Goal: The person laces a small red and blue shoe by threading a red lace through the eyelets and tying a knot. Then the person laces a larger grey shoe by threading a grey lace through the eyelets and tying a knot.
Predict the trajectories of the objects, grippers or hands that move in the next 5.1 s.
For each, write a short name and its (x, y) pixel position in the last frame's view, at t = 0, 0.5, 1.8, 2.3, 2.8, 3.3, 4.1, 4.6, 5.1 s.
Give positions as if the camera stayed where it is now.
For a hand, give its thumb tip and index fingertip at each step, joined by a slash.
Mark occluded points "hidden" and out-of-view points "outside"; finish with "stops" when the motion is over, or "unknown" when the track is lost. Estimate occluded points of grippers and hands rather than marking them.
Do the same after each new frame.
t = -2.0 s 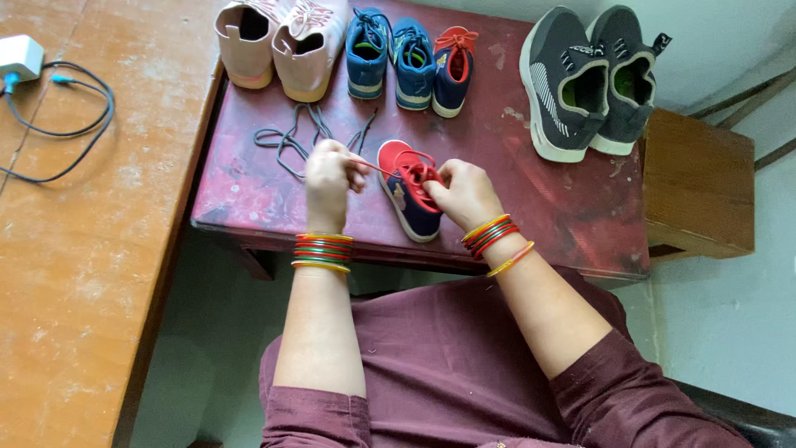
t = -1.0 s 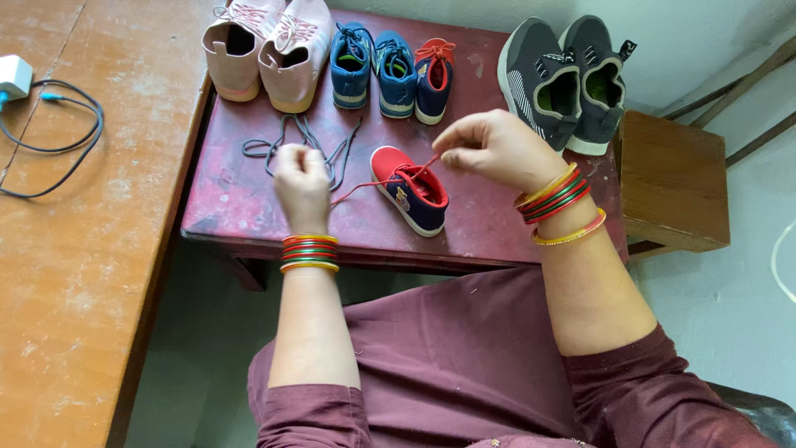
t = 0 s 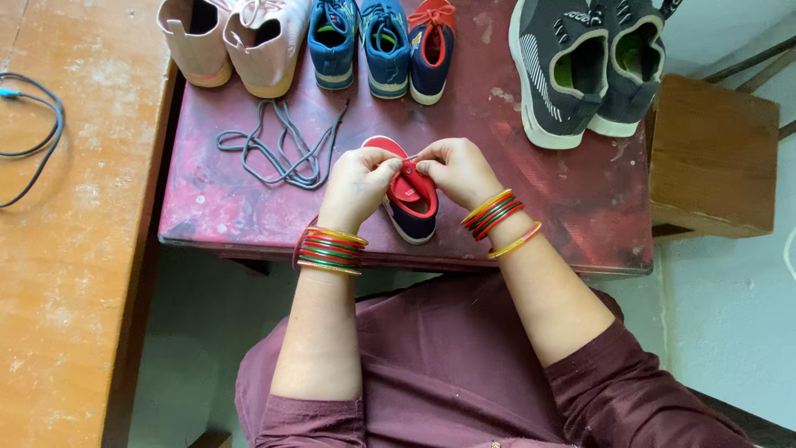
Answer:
small red and navy shoe: (408, 195) (412, 196) (413, 195) (435, 182) (424, 194) stops
red shoelace: (403, 163) (403, 167) (418, 173) (499, 138) (458, 167) (409, 174) (401, 167) (403, 146) (469, 143)
left hand: (396, 161)/(398, 166) (398, 167)/(392, 169) (422, 192)/(403, 182) (422, 197)/(410, 189) (411, 189)/(411, 181) (382, 179)/(375, 187) (352, 127)/(362, 132) (356, 130)/(360, 116) (419, 166)/(402, 141)
right hand: (421, 166)/(417, 162) (422, 166)/(416, 163) (428, 160)/(429, 156) (641, 53)/(636, 61) (533, 78)/(520, 76) (452, 153)/(476, 121) (362, 206)/(364, 174) (449, 152)/(439, 146) (536, 101)/(519, 107)

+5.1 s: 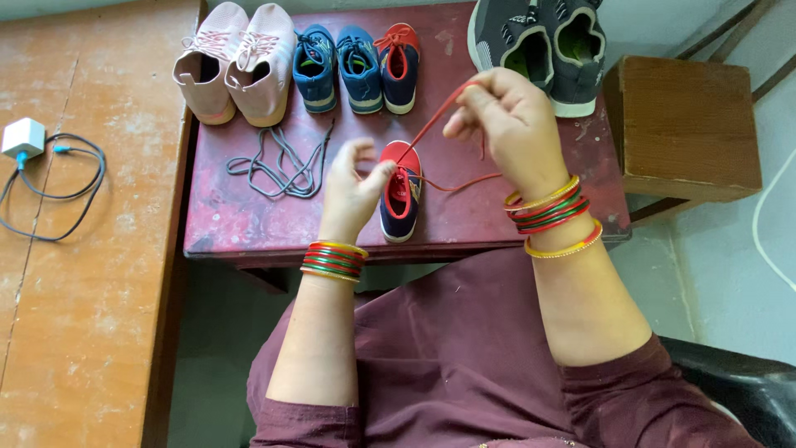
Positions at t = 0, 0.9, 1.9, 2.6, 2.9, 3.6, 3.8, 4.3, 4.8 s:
small red and navy shoe: (399, 192) (374, 215) (393, 208) stops
red shoelace: (420, 137) (377, 153) (382, 166) (392, 176) (391, 172) (390, 188) (391, 189) stops
left hand: (394, 167)/(377, 147) (348, 188)/(345, 190) (379, 199)/(352, 186) (384, 181)/(378, 174) (380, 178)/(381, 178) (378, 189)/(381, 184) (381, 192)/(383, 188) (387, 198)/(383, 202) (389, 200)/(381, 205)
right hand: (470, 90)/(458, 98) (392, 182)/(391, 174) (398, 174)/(396, 168) (407, 176)/(401, 169) (411, 158)/(402, 151) (397, 205)/(401, 201) (402, 206)/(395, 200) stops

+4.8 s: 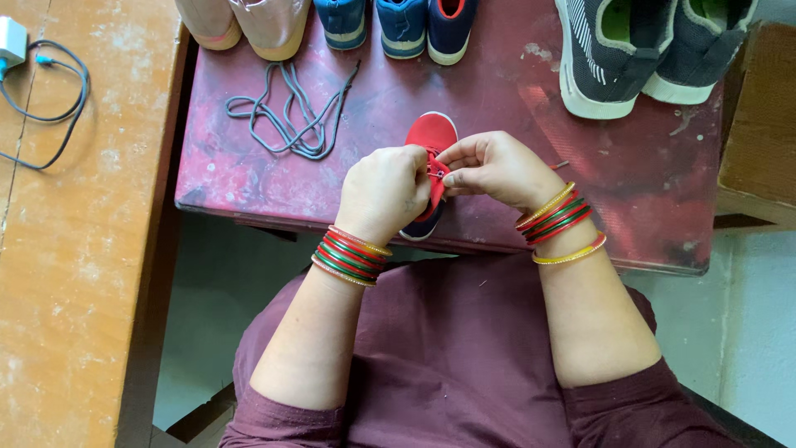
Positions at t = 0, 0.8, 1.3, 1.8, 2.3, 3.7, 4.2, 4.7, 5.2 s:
small red and navy shoe: (430, 177) (430, 175) (431, 176) (433, 175) (462, 168) (398, 51) (441, 73) (435, 172) (431, 179)
red shoelace: (434, 165) (433, 165) (435, 163) (437, 163) (420, 169) (357, 171) (357, 171) (414, 227) (369, 199)
left hand: (428, 171)/(417, 175) (437, 173)/(422, 173) (431, 170)/(422, 174) (432, 169)/(424, 172) (408, 151)/(399, 151) (376, 111)/(375, 134) (402, 129)/(388, 145) (415, 159)/(399, 161) (410, 161)/(406, 155)
right hand: (447, 178)/(435, 166) (446, 177)/(432, 164) (444, 175)/(430, 164) (444, 171)/(434, 163) (493, 146)/(489, 139) (531, 203)/(544, 166) (497, 128)/(493, 125) (536, 110)/(534, 101) (405, 95)/(409, 75)

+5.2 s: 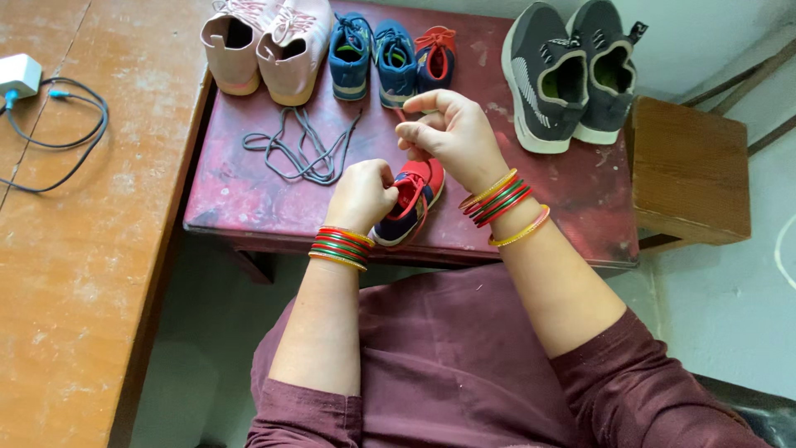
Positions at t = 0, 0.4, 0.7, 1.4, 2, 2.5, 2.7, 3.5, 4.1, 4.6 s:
small red and navy shoe: (409, 203) (408, 198) (407, 202) (406, 206) (398, 210) (407, 204) (411, 205) (420, 205) (421, 186) (416, 210)
red shoelace: (413, 172) (409, 190) (417, 189) (419, 187) (407, 180) (411, 180) (410, 182) (418, 188) (375, 177) (404, 193)
left hand: (393, 187)/(389, 183) (384, 178)/(384, 176) (386, 182)/(386, 176) (391, 190)/(388, 184) (390, 186)/(389, 183) (398, 192)/(396, 193) (401, 194)/(399, 193) (402, 190)/(403, 193) (281, 140)/(283, 163) (298, 131)/(307, 144)
right hand: (407, 125)/(407, 113) (424, 159)/(415, 157) (425, 161)/(423, 163) (418, 171)/(416, 166) (413, 183)/(415, 179) (417, 185)/(423, 183) (416, 187)/(420, 185) (419, 200)/(430, 178) (445, 201)/(479, 170) (446, 187)/(456, 187)

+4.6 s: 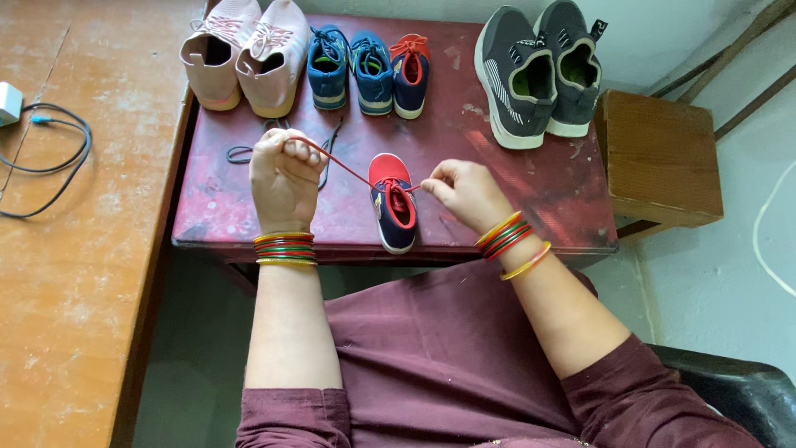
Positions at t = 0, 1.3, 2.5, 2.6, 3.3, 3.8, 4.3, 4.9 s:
left hand: (276, 136)/(286, 147) (380, 146)/(380, 145) (373, 154)/(375, 156) (375, 156)/(375, 160) (383, 153)/(379, 172) (339, 191)/(337, 196) (373, 213)/(357, 199) (371, 185)/(363, 188)
right hand: (424, 184)/(434, 184) (418, 152)/(410, 144) (383, 177)/(375, 174) (388, 176)/(379, 177) (388, 175)/(389, 170) (456, 191)/(454, 190) (420, 203)/(416, 188) (417, 193)/(419, 200)

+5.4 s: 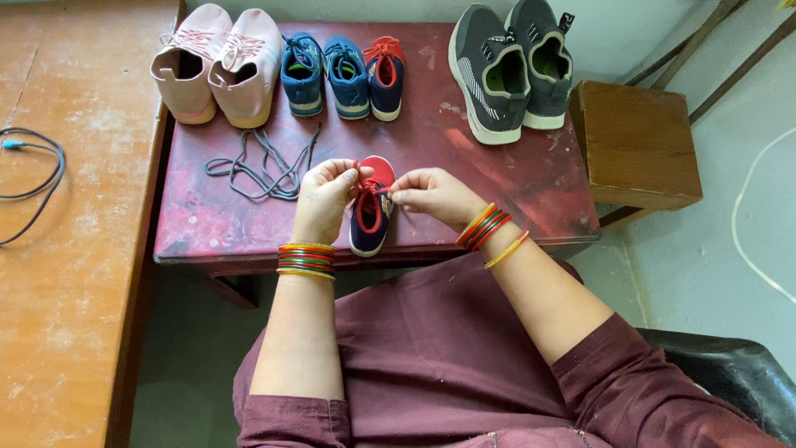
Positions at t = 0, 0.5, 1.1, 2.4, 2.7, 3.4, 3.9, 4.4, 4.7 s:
left hand: (352, 167)/(359, 167) (360, 168)/(364, 163) (367, 172)/(363, 168) (367, 179)/(366, 174) (362, 172)/(359, 171) (375, 170)/(374, 175) (377, 177)/(373, 183) (355, 175)/(356, 180) (339, 167)/(340, 176)
right hand: (395, 197)/(388, 198) (382, 153)/(375, 157) (365, 158)/(367, 153) (372, 171)/(367, 165) (371, 194)/(360, 185) (388, 177)/(376, 182) (379, 192)/(379, 182) (394, 188)/(392, 185) (402, 209)/(406, 209)

